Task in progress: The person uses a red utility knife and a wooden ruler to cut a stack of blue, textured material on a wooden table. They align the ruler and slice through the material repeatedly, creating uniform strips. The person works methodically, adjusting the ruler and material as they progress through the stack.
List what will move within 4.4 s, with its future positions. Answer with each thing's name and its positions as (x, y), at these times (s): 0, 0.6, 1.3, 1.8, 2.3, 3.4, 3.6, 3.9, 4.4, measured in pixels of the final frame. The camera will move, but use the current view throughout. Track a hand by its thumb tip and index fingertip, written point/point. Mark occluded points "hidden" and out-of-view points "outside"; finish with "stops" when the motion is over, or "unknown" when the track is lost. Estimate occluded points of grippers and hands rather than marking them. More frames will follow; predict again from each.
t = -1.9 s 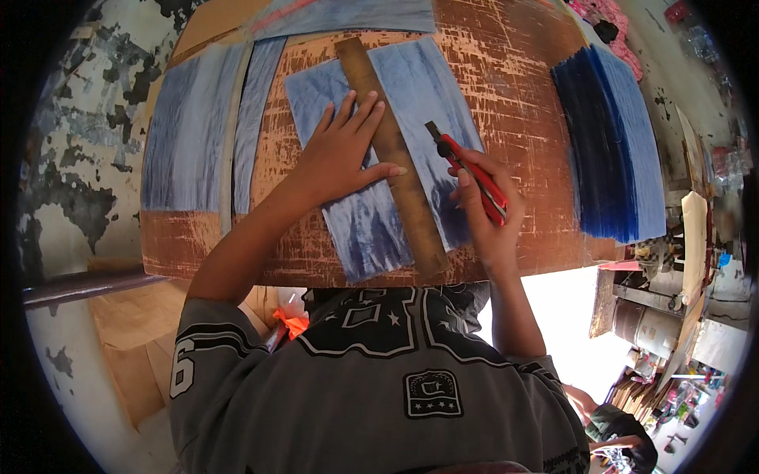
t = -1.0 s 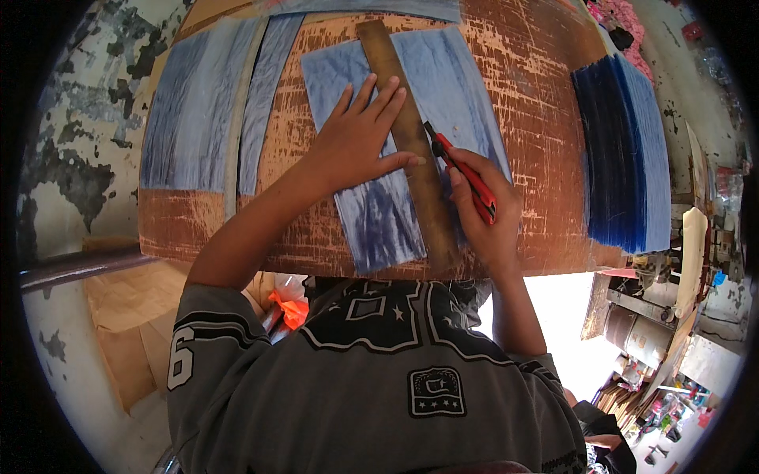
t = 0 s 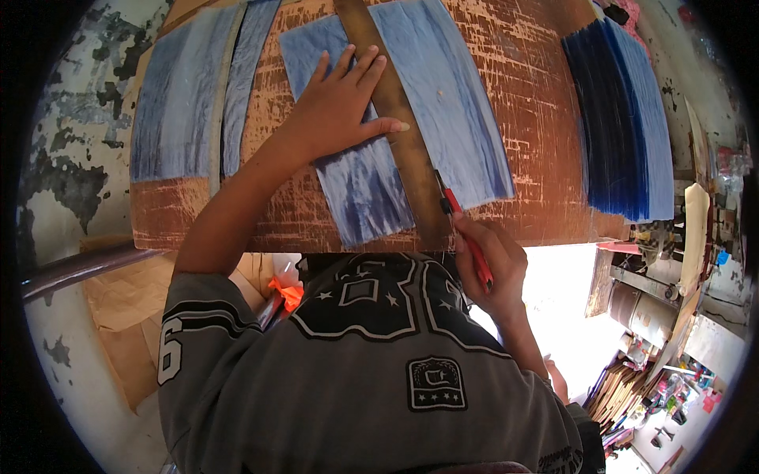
red utility knife: (464, 231) (471, 262) (539, 234) (555, 214) (576, 195) (505, 158) (503, 160) (504, 159) (511, 157)
wooden ruler: (398, 118) (399, 126) (394, 113) (382, 97) stops
left hand: (397, 129)/(378, 57) (394, 130)/(375, 57) (390, 121)/(364, 49) (361, 88)/(341, 29) (360, 80)/(347, 50) (303, 153)/(301, 157) (308, 149)/(303, 160) (312, 149)/(305, 161) (319, 148)/(310, 160)
right hand: (463, 238)/(460, 217) (474, 275)/(470, 255) (550, 249)/(550, 227) (578, 241)/(567, 210) (585, 230)/(579, 198) (490, 164)/(505, 163) (488, 166)/(504, 168) (489, 164)/(502, 167) (495, 162)/(509, 166)

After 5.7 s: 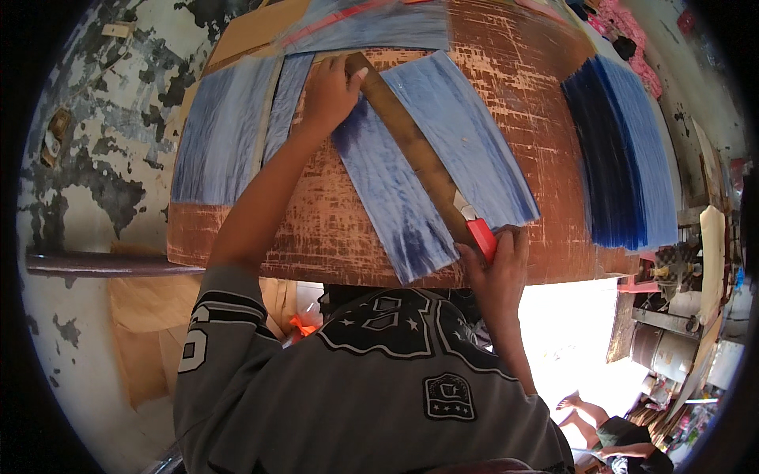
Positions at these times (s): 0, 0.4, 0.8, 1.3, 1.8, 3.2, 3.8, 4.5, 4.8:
red utility knife: (478, 231) (474, 244) (483, 262) (495, 277) (493, 282) (490, 293) (495, 292) (487, 291) (484, 295)
wooden ruler: (420, 152) (417, 153) (431, 165) (436, 173) (435, 182) (434, 175) (434, 172) (437, 185) (437, 188)
left hand: (363, 73)/(346, 56) (363, 66)/(351, 51) (378, 74)/(367, 61) (380, 81)/(374, 68) (376, 78)/(371, 66) stops
right hand: (466, 246)/(494, 241) (461, 257)/(487, 249) (467, 265)/(488, 259) (469, 275)/(491, 274) (463, 278)/(489, 275) (461, 278)/(489, 278) (464, 276)/(493, 276) (463, 275)/(488, 277) (467, 282)/(486, 281)

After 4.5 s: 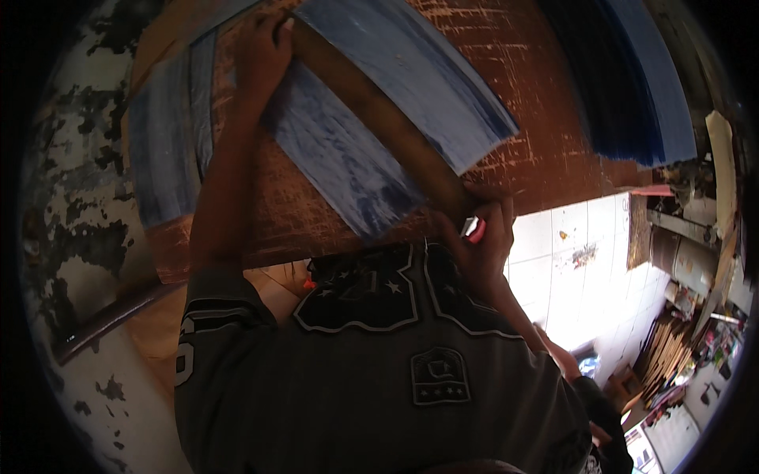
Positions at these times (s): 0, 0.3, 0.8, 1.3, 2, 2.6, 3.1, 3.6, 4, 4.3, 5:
wooden ruler: (384, 120) (385, 123) (385, 123) (386, 123) (381, 116) (375, 105) (377, 107) (377, 105) (377, 109) stops
right hand: (443, 214)/(471, 213) (449, 221)/(470, 218) (442, 218)/(472, 219) (441, 219)/(472, 220) (446, 220)/(473, 216) (444, 215)/(470, 197) (442, 215)/(472, 205) (442, 215)/(472, 204) (440, 218)/(472, 210) (441, 218)/(474, 214) (451, 222)/(483, 224)

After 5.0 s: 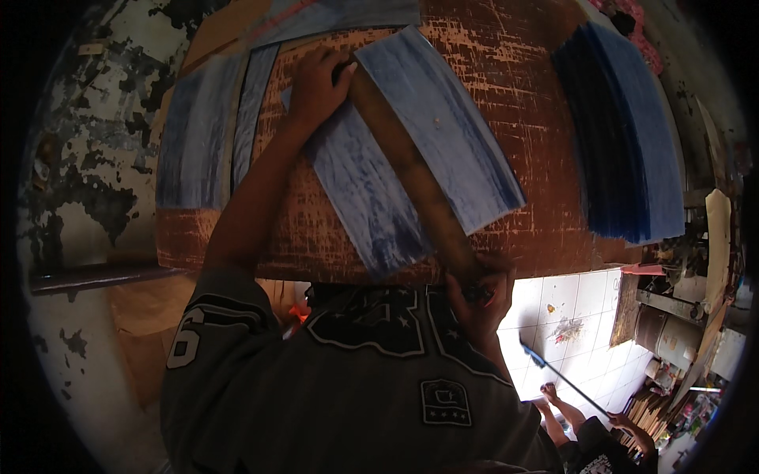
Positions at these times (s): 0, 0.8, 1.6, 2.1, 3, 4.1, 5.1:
red utility knife: (480, 293) (478, 295) (478, 300) (480, 300) (479, 292) (470, 298) (504, 186)
left hand: (352, 67)/(345, 56) (349, 67)/(344, 58) (349, 65)/(344, 54) (349, 65)/(344, 53) (348, 65)/(345, 56) (370, 118)/(345, 59) (386, 141)/(355, 73)
right hand: (451, 275)/(480, 280) (450, 275)/(480, 281) (447, 278)/(479, 286) (447, 276)/(479, 286) (451, 274)/(477, 277) (444, 277)/(474, 284) (503, 206)/(516, 177)

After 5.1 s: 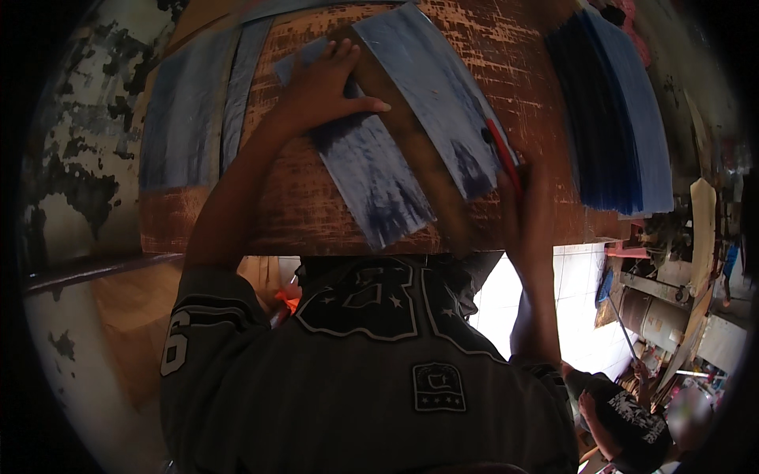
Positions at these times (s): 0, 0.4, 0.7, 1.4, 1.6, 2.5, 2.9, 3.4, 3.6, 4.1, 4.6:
red utility knife: (503, 155) (401, 49) (388, 47) (395, 62) (403, 79) (449, 151) (459, 171) (473, 204) (478, 217) (489, 242) (543, 222)
left hand: (382, 112)/(351, 46) (389, 113)/(353, 45) (391, 115)/(355, 46) (391, 115)/(357, 45) (390, 114)/(356, 45) (385, 114)/(381, 51) stops
right hand: (503, 175)/(514, 148) (410, 59)/(396, 39) (396, 52)/(382, 34) (405, 67)/(389, 50) (413, 86)/(401, 69) (466, 171)/(452, 144) (478, 198)/(464, 164) (496, 238)/(481, 202) (498, 255)/(487, 215) (503, 278)/(494, 241) (548, 251)/(551, 215)

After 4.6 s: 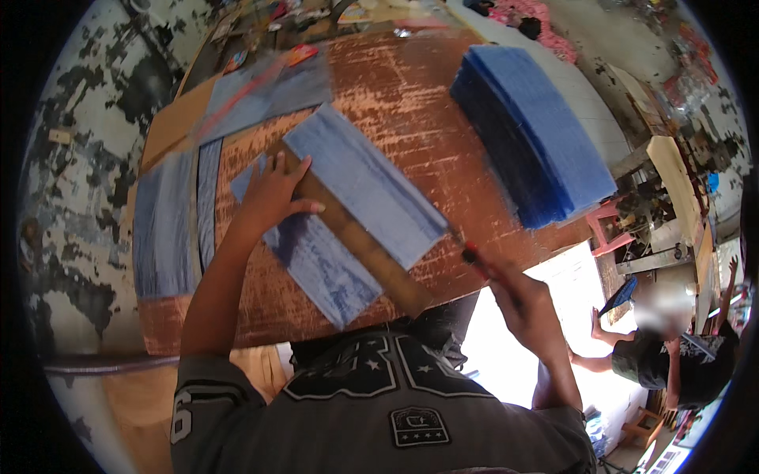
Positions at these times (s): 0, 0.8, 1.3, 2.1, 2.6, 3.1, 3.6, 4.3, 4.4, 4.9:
red utility knife: (480, 263) (368, 214) (365, 216) (415, 270) (434, 287) (446, 292) (429, 208) (310, 139) (306, 143) (305, 145)
right hand: (495, 287)/(486, 255) (388, 231)/(372, 204) (387, 233)/(370, 209) (449, 300)/(423, 267) (469, 319)/(441, 285) (478, 315)/(459, 289) (445, 224)/(430, 188) (313, 145)/(302, 131) (312, 147)/(300, 134) (310, 149)/(297, 137)

